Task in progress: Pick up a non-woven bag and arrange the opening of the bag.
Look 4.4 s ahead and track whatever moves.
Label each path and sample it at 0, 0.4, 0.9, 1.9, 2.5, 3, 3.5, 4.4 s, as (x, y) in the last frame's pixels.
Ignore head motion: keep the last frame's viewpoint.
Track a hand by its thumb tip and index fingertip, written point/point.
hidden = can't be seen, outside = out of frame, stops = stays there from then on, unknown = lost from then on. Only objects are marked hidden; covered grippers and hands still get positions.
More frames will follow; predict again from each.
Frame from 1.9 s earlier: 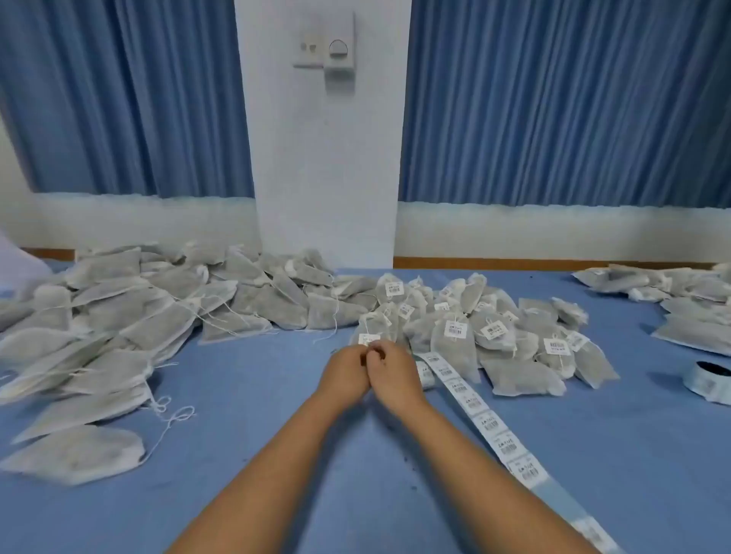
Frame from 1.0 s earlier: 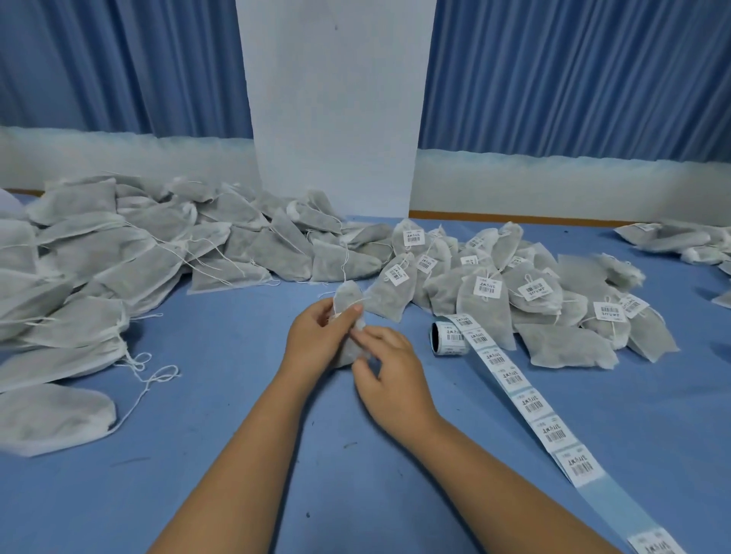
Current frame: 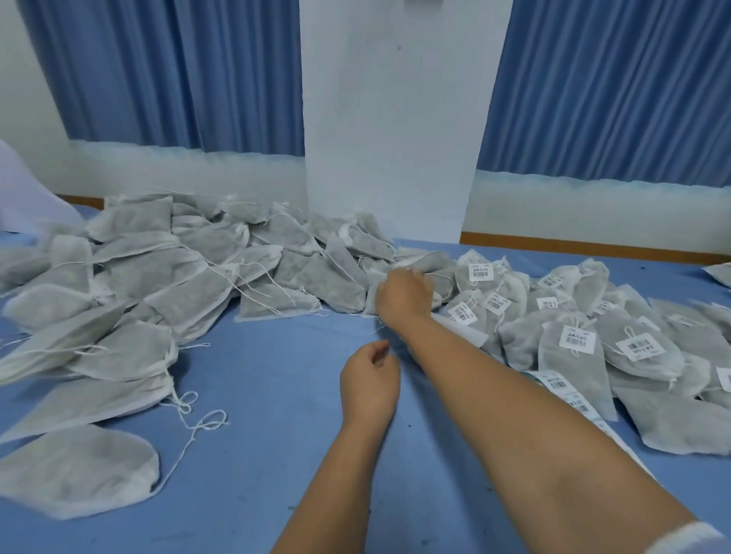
white non-woven drawstring bag: (378, 294) (337, 312) (381, 363) (345, 358) (414, 416) (417, 404) (418, 403) (343, 381)
left hand: (383, 358)/(384, 340) (350, 334)/(329, 292) (415, 382)/(422, 384) (392, 360)/(404, 360) (421, 381)/(433, 390) (409, 366)/(404, 320) (455, 399)/(460, 389) (417, 385)/(425, 401)
right hand: (388, 281)/(388, 286) (361, 305)/(350, 304) (445, 390)/(431, 375) (408, 387)/(404, 378) (454, 385)/(464, 407) (459, 360)/(453, 361) (478, 349)/(475, 349) (443, 390)/(437, 400)

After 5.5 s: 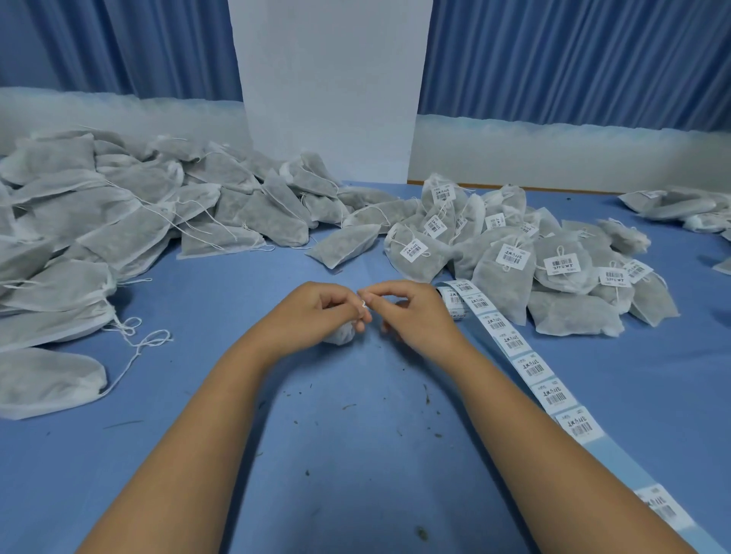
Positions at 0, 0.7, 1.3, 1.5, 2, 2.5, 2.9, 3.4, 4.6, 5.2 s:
white non-woven drawstring bag: (337, 331) (340, 315) (336, 314) (336, 314) (337, 315) (320, 302) (317, 303) (290, 302) stops
left hand: (359, 308)/(368, 322) (355, 290)/(361, 300) (348, 287)/(353, 302) (347, 290)/(355, 303) (353, 292)/(357, 299) (358, 297)/(360, 306) (354, 299)/(365, 300) (352, 300)/(355, 321) (361, 312)/(357, 299) (361, 308)/(351, 317)
right hand: (361, 297)/(357, 293) (365, 301)/(364, 305) (353, 300)/(355, 295) (354, 300)/(355, 286) (361, 294)/(365, 297) (367, 302)/(358, 300) (367, 299)/(359, 312) (361, 303)/(353, 302) (363, 297)/(359, 298) (382, 278)/(382, 285)

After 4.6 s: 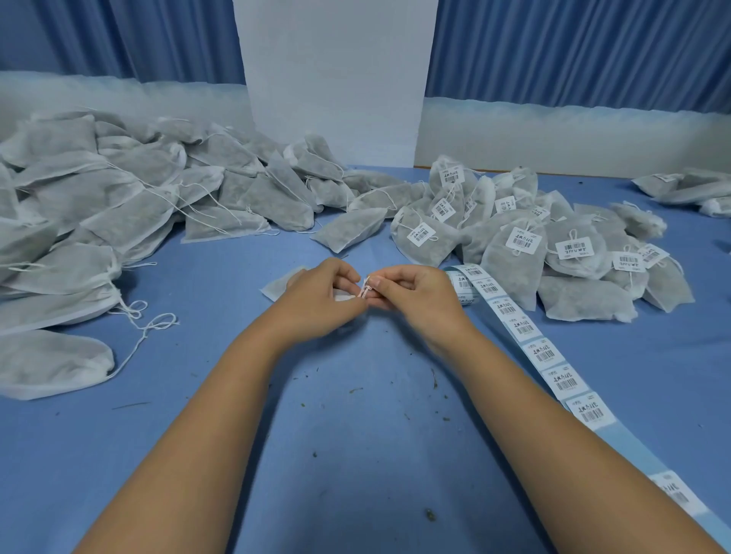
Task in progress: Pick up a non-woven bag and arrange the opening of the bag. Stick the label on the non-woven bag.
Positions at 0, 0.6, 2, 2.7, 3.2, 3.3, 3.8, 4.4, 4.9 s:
white non-woven drawstring bag: (291, 287) (290, 287) (340, 278) (381, 305) (405, 314) (400, 312) (339, 277) (363, 327) (353, 313)
roll of barcode labels with trailing strip: (523, 329) (523, 329) (523, 329) (523, 329) (480, 345) (473, 357) (415, 329) (421, 347) (402, 329)
left hand: (367, 296)/(363, 283) (368, 292)/(357, 301) (326, 224)/(319, 262) (381, 276)/(380, 283) (413, 284)/(415, 288) (410, 281)/(414, 285) (342, 246)/(344, 253) (388, 301)/(380, 309) (373, 287)/(371, 292)
right hand: (369, 281)/(366, 281) (389, 262)/(389, 268) (382, 252)/(380, 251) (419, 272)/(413, 272) (435, 289)/(438, 278) (415, 288)/(414, 283) (400, 310)/(388, 293) (387, 285)/(385, 262) (389, 283)/(388, 276)

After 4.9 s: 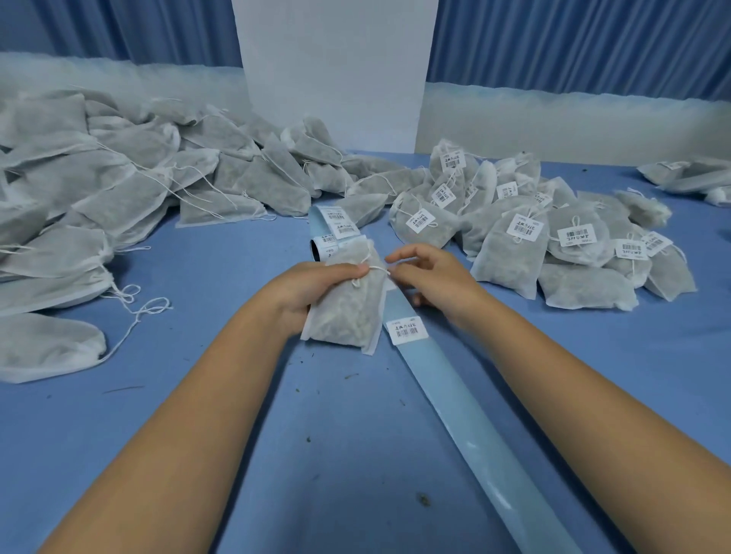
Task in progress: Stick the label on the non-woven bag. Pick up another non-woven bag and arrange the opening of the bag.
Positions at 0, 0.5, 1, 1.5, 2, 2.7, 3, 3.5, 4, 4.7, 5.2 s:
white non-woven drawstring bag: (349, 299) (351, 296) (347, 294) (358, 316) (368, 309) (360, 316) (359, 315) (372, 296) (382, 238) (411, 216) (418, 216)
white non-woven drawstring bag: (361, 209) (361, 209) (361, 209) (361, 209) (361, 209) (361, 209) (361, 209) (361, 209) (361, 209) (361, 209) (333, 200)
roll of barcode labels with trailing strip: (399, 314) (399, 312) (392, 321) (367, 312) stops
left hand: (370, 273)/(368, 278) (368, 266)/(376, 269) (363, 271)/(375, 267) (389, 286)/(382, 293) (387, 301)/(381, 299) (380, 307)/(369, 304) (393, 284)/(374, 300) (374, 254)/(383, 270) (339, 219)/(353, 259) (306, 247)/(323, 254) (297, 250)/(317, 256)
right hand: (387, 269)/(386, 262) (400, 303)/(393, 294) (388, 310)/(382, 291) (426, 254)/(424, 234) (394, 256)/(410, 220) (383, 282)/(385, 279) (382, 289)/(378, 256) (392, 258)/(379, 257) (402, 245)/(408, 231) (408, 246)/(417, 222) (358, 224)/(353, 220)

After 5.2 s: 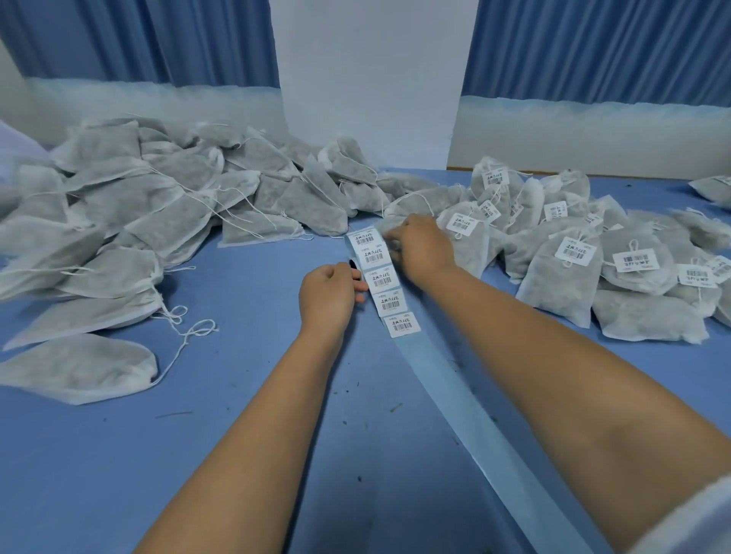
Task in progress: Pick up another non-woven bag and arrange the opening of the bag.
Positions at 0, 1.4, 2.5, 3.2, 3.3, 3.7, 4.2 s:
white non-woven drawstring bag: (389, 231) (392, 340) (389, 354) (387, 355) (392, 360) (404, 363) (401, 362)
left hand: (338, 272)/(358, 279) (398, 284)/(399, 283) (412, 305)/(417, 315) (403, 299)/(418, 302) (410, 311)/(417, 318) (408, 303)/(417, 318) (408, 302)/(414, 314)
right hand: (396, 245)/(390, 241) (431, 291)/(427, 263) (432, 285)/(426, 281) (423, 302)/(411, 297) (429, 290)/(423, 290) (422, 302)/(425, 294) (411, 310)/(412, 315)

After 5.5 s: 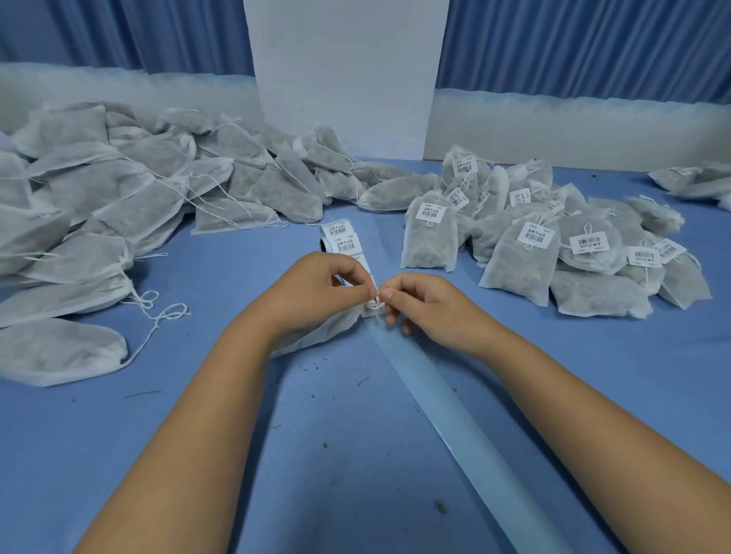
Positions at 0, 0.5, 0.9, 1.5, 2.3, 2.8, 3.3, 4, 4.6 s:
white non-woven drawstring bag: (323, 327) (323, 328) (322, 327) (317, 329) (320, 331) (344, 338) (359, 335) (333, 332) (368, 303)
left hand: (377, 291)/(374, 297) (375, 289)/(381, 301) (377, 286)/(382, 296) (383, 309)/(373, 296) (378, 307)/(369, 290) (405, 312)/(390, 288) (412, 289)/(404, 287) (362, 272)/(370, 286) (361, 255)/(351, 261)
right hand: (382, 292)/(377, 306) (383, 297)/(381, 291) (375, 296)/(374, 294) (381, 292)/(374, 293) (399, 266)/(396, 272) (405, 263)/(404, 268) (416, 257)/(417, 259) (425, 248)/(424, 251) (373, 280)/(368, 277)

